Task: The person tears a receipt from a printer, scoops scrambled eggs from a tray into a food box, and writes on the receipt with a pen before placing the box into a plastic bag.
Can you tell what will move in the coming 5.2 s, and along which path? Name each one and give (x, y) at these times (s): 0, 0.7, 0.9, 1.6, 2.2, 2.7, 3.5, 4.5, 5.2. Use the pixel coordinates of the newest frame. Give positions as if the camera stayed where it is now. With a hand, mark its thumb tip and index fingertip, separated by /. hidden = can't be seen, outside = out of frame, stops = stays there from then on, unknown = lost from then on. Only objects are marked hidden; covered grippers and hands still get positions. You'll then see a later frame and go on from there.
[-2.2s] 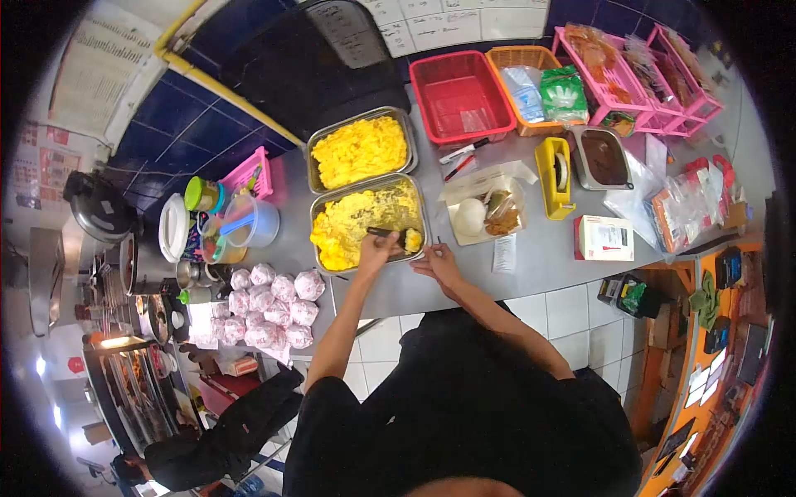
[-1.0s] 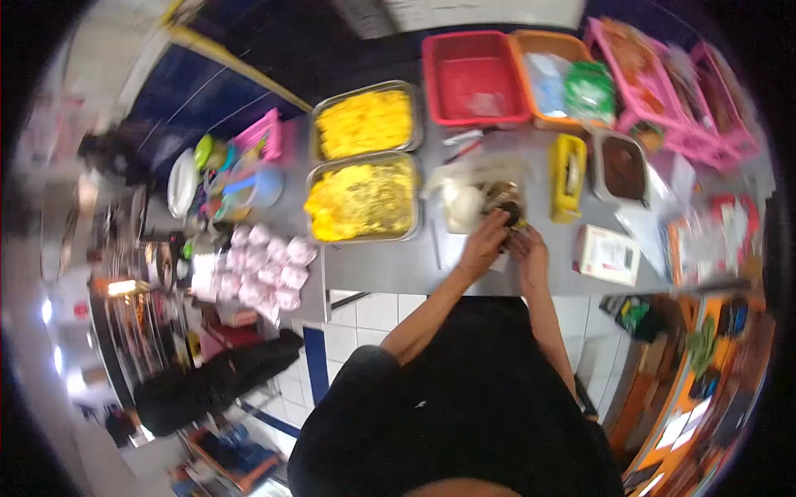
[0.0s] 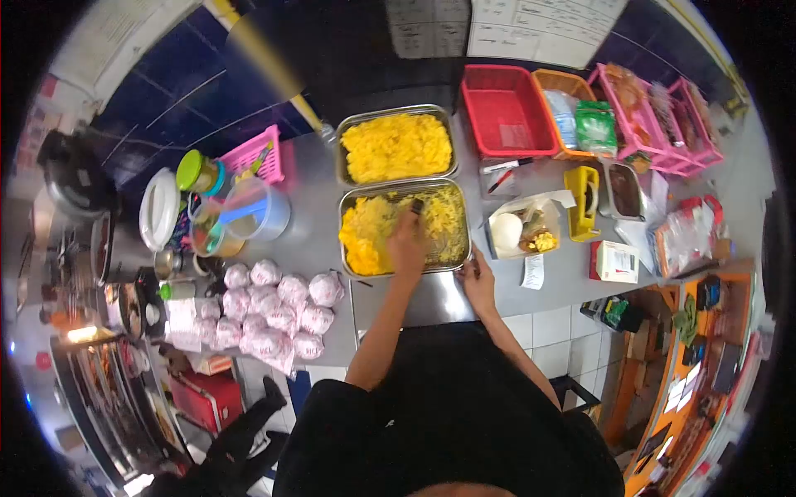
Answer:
black serving spoon: (414, 212) (439, 243) (430, 235) (551, 237) (413, 233) (396, 246) stops
left hand: (425, 217)/(421, 213) (448, 246)/(440, 244) (443, 233)/(437, 242) (557, 250)/(558, 244) (413, 238)/(406, 235) (440, 368)/(443, 364) (524, 402)/(520, 404) (579, 343)/(576, 342) (437, 288)/(437, 281)
right hand: (466, 261)/(473, 242) (466, 256)/(469, 241) (470, 257)/(470, 242) (554, 260)/(549, 250) (545, 379)/(540, 375) (513, 421)/(512, 428) (555, 445)/(543, 451) (614, 390)/(606, 392) (599, 366)/(598, 364)

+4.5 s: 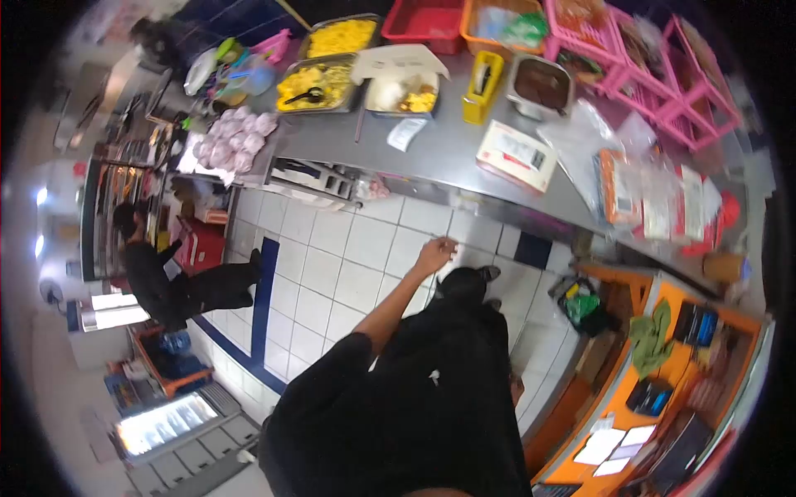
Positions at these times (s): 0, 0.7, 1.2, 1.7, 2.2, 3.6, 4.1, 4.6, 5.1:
thin dark red pen: (359, 124) (359, 124) (359, 124) (360, 124) (390, 131) (388, 140) stops
left hand: (451, 242)/(455, 245) (314, 121)/(322, 121) (343, 158)/(348, 159) (357, 138)/(353, 131) (405, 122)/(402, 122) (401, 129)/(399, 128) stops
right hand: (517, 374)/(509, 373) (485, 303)/(486, 300) (184, 162)/(181, 148) (392, 141)/(393, 133) (411, 142)/(420, 121) (411, 142)/(415, 128) stops

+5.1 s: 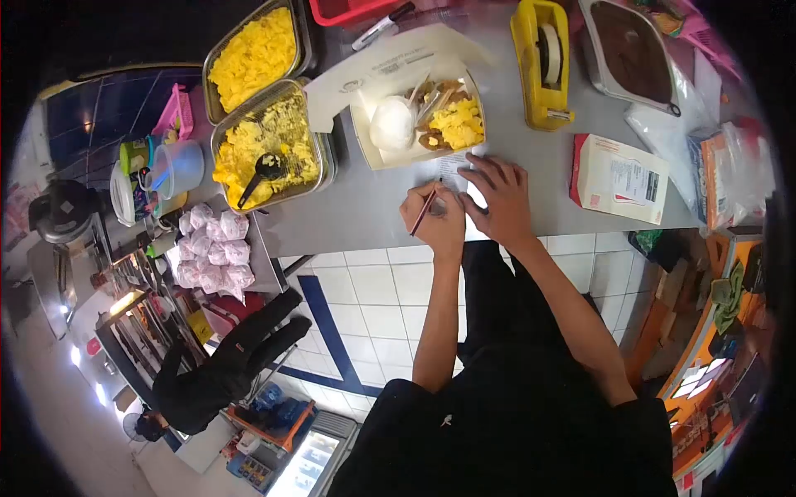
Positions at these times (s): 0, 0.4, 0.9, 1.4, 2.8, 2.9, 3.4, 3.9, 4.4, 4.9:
thin dark red pen: (424, 209) (423, 208) (418, 205) (425, 202) (422, 142) (412, 148) (315, 13) (350, 217) (427, 225) (422, 221)
small clear plastic packet: (437, 103) (437, 103) (437, 103) (437, 103) (436, 95) (421, 101) outside outside hidden hidden
left hand: (441, 186)/(437, 191) (440, 187)/(436, 188) (435, 187)/(431, 187) (438, 185)/(432, 187) (426, 121)/(418, 116) (421, 122)/(413, 118) outside (329, 174)/(359, 146) (434, 196)/(430, 192) (436, 195)/(433, 194)

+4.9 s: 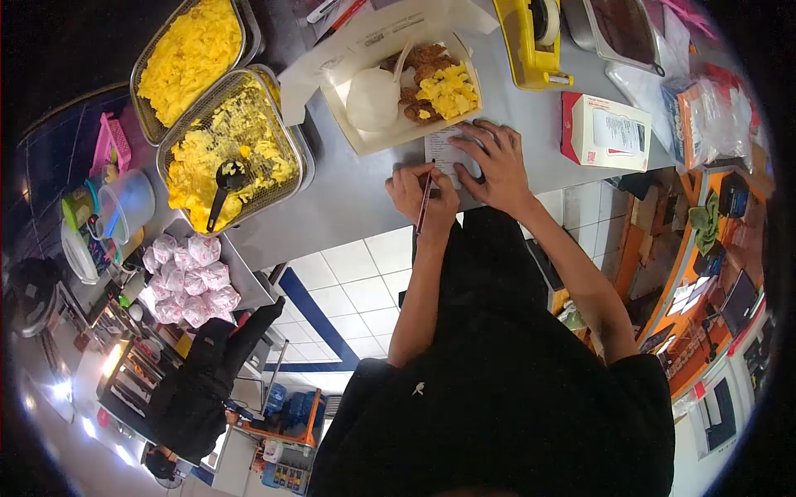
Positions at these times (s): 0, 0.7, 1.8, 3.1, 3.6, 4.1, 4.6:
thin dark red pen: (424, 201) (425, 200) (420, 205) (410, 199) (423, 214) (445, 216) (445, 219)
left hand: (432, 171)/(430, 170) (434, 170)/(430, 172) (430, 175)/(429, 176) (417, 171)/(415, 172) (430, 188)/(425, 185) (453, 196)/(449, 196) (450, 196)/(446, 198)

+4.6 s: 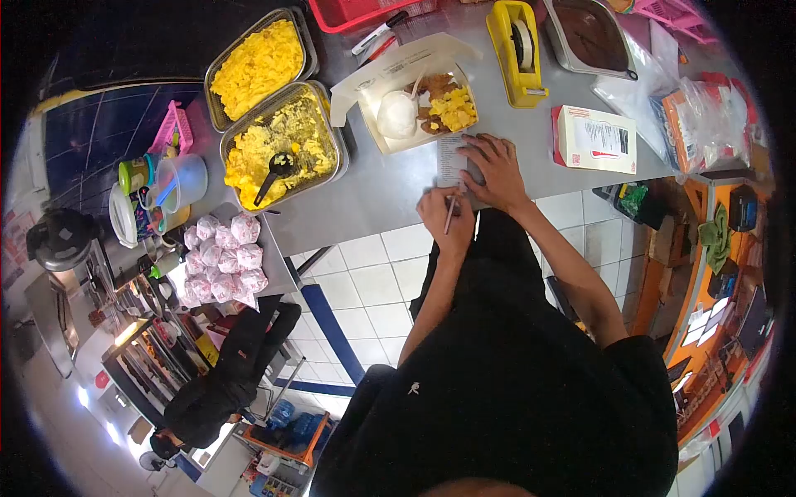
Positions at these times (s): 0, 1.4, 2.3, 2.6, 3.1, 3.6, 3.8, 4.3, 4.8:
thin dark red pen: (450, 212) (441, 192) (438, 194) (444, 197) (442, 196) (443, 201) (445, 201) (428, 202) (389, 195)
left hand: (455, 194)/(451, 194) (446, 176)/(442, 178) (445, 178)/(440, 178) (450, 180)/(445, 180) (447, 179)/(444, 180) (445, 183)/(442, 184) (449, 184)/(446, 185) (433, 185)/(429, 186) (387, 192)/(380, 180)

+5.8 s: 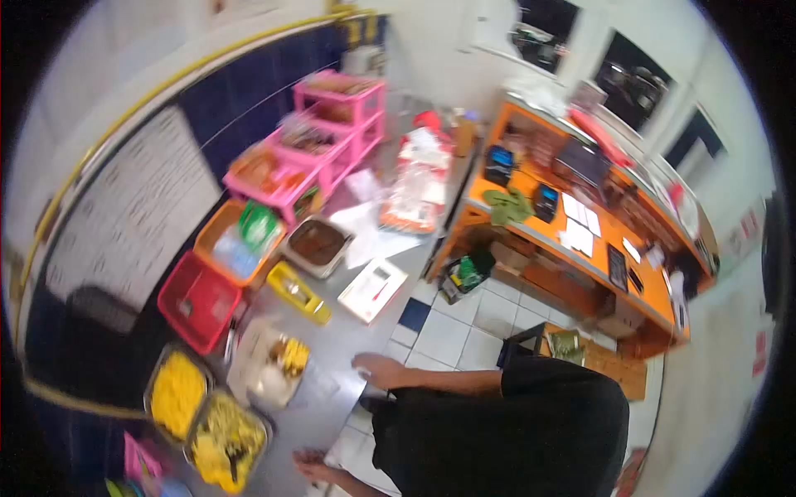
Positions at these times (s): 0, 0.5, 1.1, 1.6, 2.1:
left hand: (293, 460)/(295, 452) (446, 360)/(442, 356) (447, 284)/(440, 282) (403, 290)/(383, 277) (403, 226)/(396, 228)
right hand: (362, 375)/(355, 365) (430, 371)/(421, 363) (547, 321)/(544, 326) (514, 274)/(511, 276) (408, 244)/(399, 237)

